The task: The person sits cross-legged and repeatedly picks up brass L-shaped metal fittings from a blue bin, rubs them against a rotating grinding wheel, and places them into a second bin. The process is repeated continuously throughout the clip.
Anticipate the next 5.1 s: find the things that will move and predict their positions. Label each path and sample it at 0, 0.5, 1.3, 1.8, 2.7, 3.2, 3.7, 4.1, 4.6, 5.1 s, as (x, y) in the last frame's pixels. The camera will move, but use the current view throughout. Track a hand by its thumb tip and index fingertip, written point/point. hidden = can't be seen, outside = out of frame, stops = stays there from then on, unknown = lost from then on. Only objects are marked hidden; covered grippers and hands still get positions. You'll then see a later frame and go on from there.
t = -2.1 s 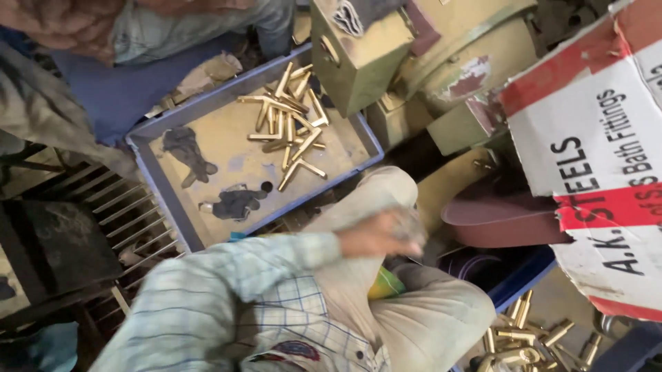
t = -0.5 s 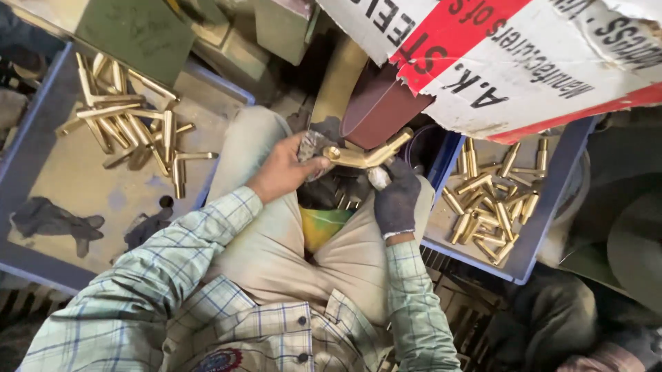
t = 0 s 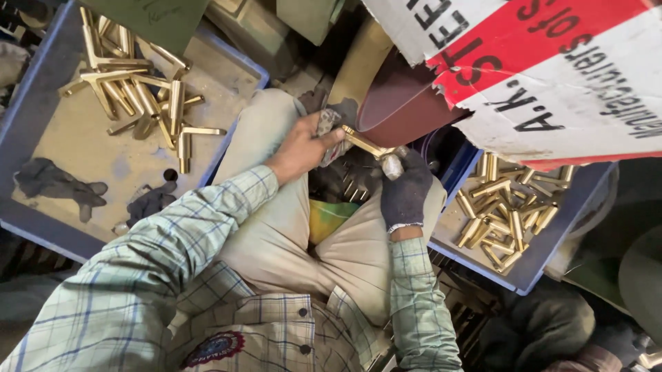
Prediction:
brass L-shaped fitting: (370, 148) (364, 145) (400, 211) (389, 177) (368, 147) (396, 151) (397, 212) (401, 189) (397, 169) (403, 172)
crumpled grey rag: (332, 134) (327, 132) (329, 179) (327, 155) (332, 137) (338, 134) (322, 188) (343, 162) (351, 150) (352, 151)
left hand: (343, 133)/(347, 125) (341, 125)/(343, 132) (342, 203)/(355, 173) (340, 168)/(348, 150) (344, 126)/(344, 131) (353, 143)/(355, 129) (340, 215)/(350, 179) (357, 173)/(364, 165) (363, 149)/(365, 149) (362, 155)/(367, 149)
right hand: (386, 160)/(387, 151) (378, 158)/(382, 155) (384, 214)/(410, 194) (390, 183)/(400, 169) (386, 164)/(387, 158) (393, 159)/(399, 148) (381, 215)/(410, 189) (393, 193)/(407, 181) (383, 188)/(397, 174) (395, 179)/(405, 165)

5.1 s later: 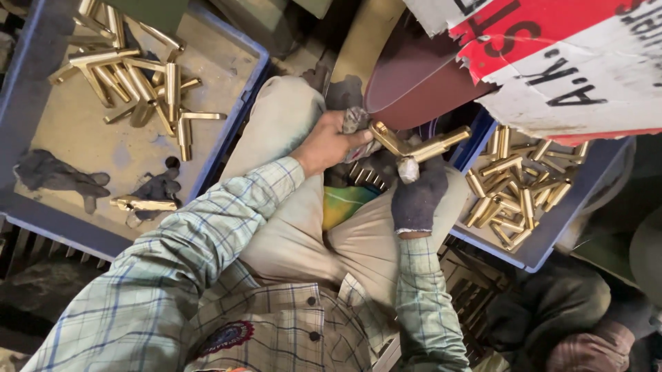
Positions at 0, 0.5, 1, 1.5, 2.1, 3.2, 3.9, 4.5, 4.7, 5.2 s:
brass L-shaped fitting: (412, 150) (410, 148) (396, 134) (378, 129) (371, 127) (372, 127) (407, 181) (377, 226) (365, 195) (357, 174)
crumpled grey rag: (357, 130) (354, 131) (352, 122) (345, 119) (337, 117) (337, 116) (338, 147) (353, 165) (356, 144) (346, 129)
left hand: (368, 135)/(373, 128) (366, 133)/(367, 131) (365, 122)/(367, 121) (359, 118)/(359, 121) (351, 116)/(350, 120) (350, 111)/(351, 113) (354, 156)/(368, 131) (368, 193)/(384, 168) (371, 158)/(381, 152) (362, 135)/(366, 139)
right hand: (403, 158)/(414, 143) (401, 165)/(409, 142) (402, 155)/(406, 137) (391, 156)/(401, 131) (382, 150)/(388, 136) (380, 149)/(387, 135) (413, 182)/(429, 160) (377, 232)/(394, 215) (357, 215)/(374, 198) (366, 191)/(368, 176)

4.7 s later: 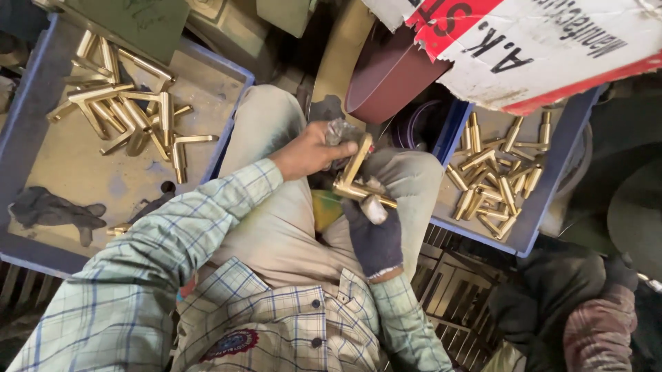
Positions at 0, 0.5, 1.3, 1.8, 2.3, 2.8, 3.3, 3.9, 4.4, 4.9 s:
brass L-shaped fitting: (354, 181) (345, 168) (355, 145) (356, 134) (353, 194) (314, 188) (115, 90) stops
brass L-shaped fitting: (456, 178) (456, 178) (456, 178) (456, 178) (456, 178) (456, 178) (456, 178) (456, 178) (469, 196) (482, 215)
crumpled grey rag: (340, 137) (331, 130) (326, 128) (329, 125) (326, 154) (284, 151) (197, 141) (249, 112) (251, 116) (275, 125)
left hand: (355, 148)/(364, 143) (346, 133)/(350, 137) (341, 124)/(344, 127) (341, 121)/(344, 122) (337, 161)/(343, 156) (308, 168)/(314, 147) (182, 120)/(190, 118) (249, 101)/(259, 101) (255, 103)/(265, 100) (277, 102)/(283, 103)
right hand: (348, 201)/(362, 184) (355, 183)/(356, 170) (365, 146)/(363, 139) (348, 137)/(360, 141) (353, 208)/(360, 190) (319, 215)/(328, 186) (348, 196)/(357, 171) (456, 197)/(468, 190) (439, 189)/(445, 178) (461, 210)/(467, 209)

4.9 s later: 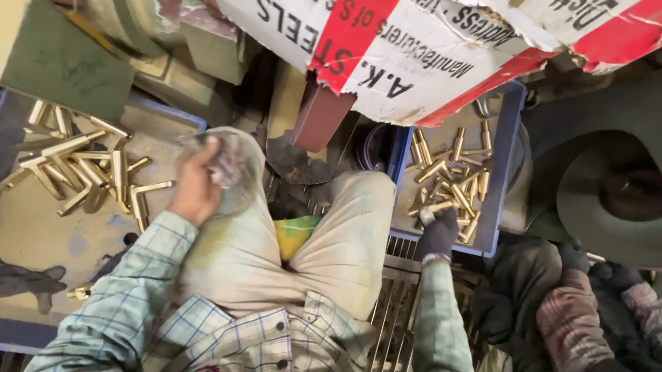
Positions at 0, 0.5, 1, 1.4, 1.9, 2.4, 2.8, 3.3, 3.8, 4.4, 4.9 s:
brass L-shaped fitting: (439, 209) (341, 230) (322, 200) (317, 163) (302, 162) (297, 160) (310, 161) (328, 208) (335, 173) (334, 170) (327, 168)
crumpled grey rag: (219, 161) (299, 204) (266, 193) (270, 166) (269, 162) (270, 161) (276, 156) (267, 198) (289, 169) stops
left hand: (216, 140)/(224, 139) (312, 199)/(319, 197) (281, 209)/(284, 184) (283, 169)/(283, 158) (277, 155)/(282, 156) (277, 147)/(279, 154) (284, 149)/(287, 149) (284, 212)/(290, 187) (300, 168)/(305, 162) (300, 164)/(304, 162) (300, 161)/(304, 162)
right hand: (422, 207)/(428, 205) (361, 232)/(372, 206) (330, 204)/(336, 187) (321, 171)/(326, 159) (322, 168)/(322, 157) (325, 175)/(328, 160) (324, 167)/(323, 154) (328, 208)/(345, 188) (337, 183)/(339, 172) stops

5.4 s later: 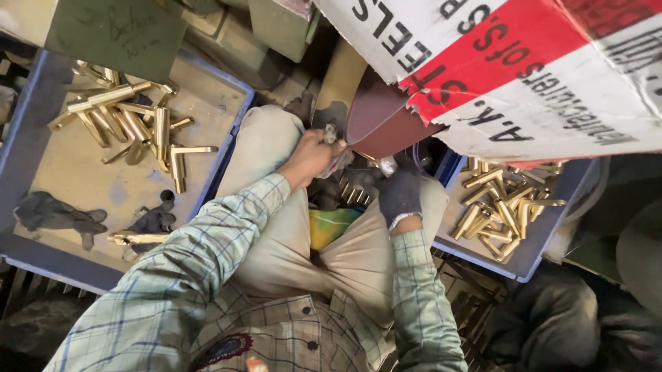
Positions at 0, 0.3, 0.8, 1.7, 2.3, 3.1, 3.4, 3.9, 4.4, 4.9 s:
brass L-shaped fitting: (368, 157) (391, 156) (378, 152) (393, 235) (363, 231) (353, 190) (359, 181) (364, 160) (362, 155) (352, 250)
crumpled grey rag: (334, 148) (336, 145) (330, 142) (324, 182) (347, 174) (336, 151) (335, 148) (333, 144) (334, 143) (330, 187)
left hand: (346, 142)/(348, 145) (346, 145)/(350, 142) (340, 142)/(343, 141) (341, 200)/(353, 175) (365, 191)/(375, 175) (352, 156)/(355, 162) (352, 149)/(353, 157) (349, 142)/(350, 146) (346, 139)/(351, 143) (345, 196)/(354, 192)
right hand: (372, 176)/(381, 159) (388, 161)/(397, 144) (372, 169)/(389, 150) (398, 214)/(421, 192) (354, 234)/(375, 216) (373, 199)/(365, 187) (382, 186)/(371, 177) (355, 173)/(366, 157) (350, 161)/(364, 155) (341, 251)/(362, 230)

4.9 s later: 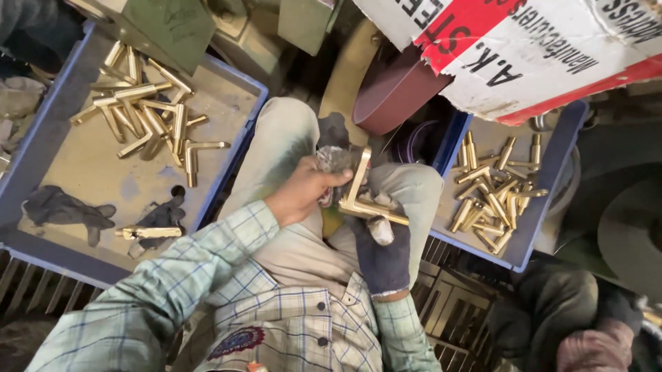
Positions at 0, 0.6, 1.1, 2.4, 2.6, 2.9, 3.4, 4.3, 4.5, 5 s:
brass L-shaped fitting: (360, 202) (319, 197) (224, 144) (130, 106) (130, 106) (130, 106) (130, 106) (130, 106) (130, 106) hidden
brass L-shaped fitting: hidden hidden hidden hidden hidden (484, 239) (413, 238) (379, 201) (380, 181) (368, 158)
crumpled grey rag: (334, 166) (304, 166) (206, 160) (266, 119) (266, 114) (268, 120) (337, 175) (325, 180) (328, 167) (326, 149)
left hand: (348, 173)/(356, 171) (324, 188)/(325, 166) (204, 141)/(210, 142) (270, 109)/(277, 108) (270, 106)/(275, 104) (270, 108)/(278, 103) (345, 174)/(350, 169) (342, 179)/(349, 178) (342, 183)/(346, 163) (338, 152)/(340, 149)
right hand: (347, 217)/(365, 197) (322, 212)/(335, 190) (308, 195)/(305, 172) (439, 191)/(437, 183) (446, 197)/(446, 188) (487, 243)/(495, 235) (448, 235)/(415, 216) (377, 208)/(392, 191) (376, 191)/(388, 177) (376, 167)/(382, 155)

